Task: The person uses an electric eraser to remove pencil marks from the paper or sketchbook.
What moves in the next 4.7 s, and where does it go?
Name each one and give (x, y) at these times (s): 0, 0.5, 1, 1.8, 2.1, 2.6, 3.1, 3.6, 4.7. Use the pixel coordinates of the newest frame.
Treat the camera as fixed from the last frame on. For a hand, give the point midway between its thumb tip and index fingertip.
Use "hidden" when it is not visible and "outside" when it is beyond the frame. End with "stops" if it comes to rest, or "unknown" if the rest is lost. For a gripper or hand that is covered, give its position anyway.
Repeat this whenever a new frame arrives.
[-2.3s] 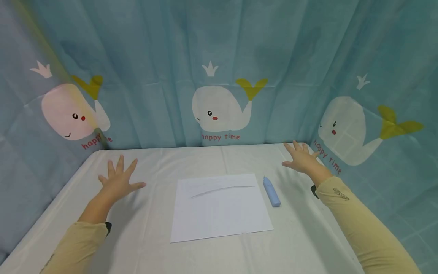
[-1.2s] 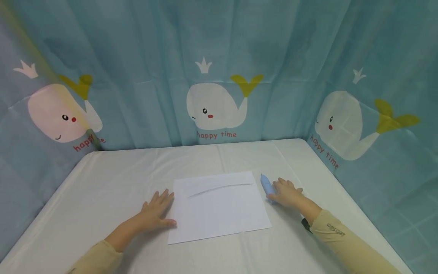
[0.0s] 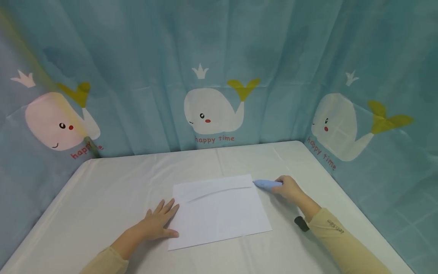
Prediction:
light blue electric eraser: (270, 184) (268, 174) (271, 172) (276, 172) (274, 173) (272, 178) (268, 177) stops
right hand: (271, 188) (271, 171) (270, 170) (271, 169) (264, 170) (258, 181) (256, 181) stops

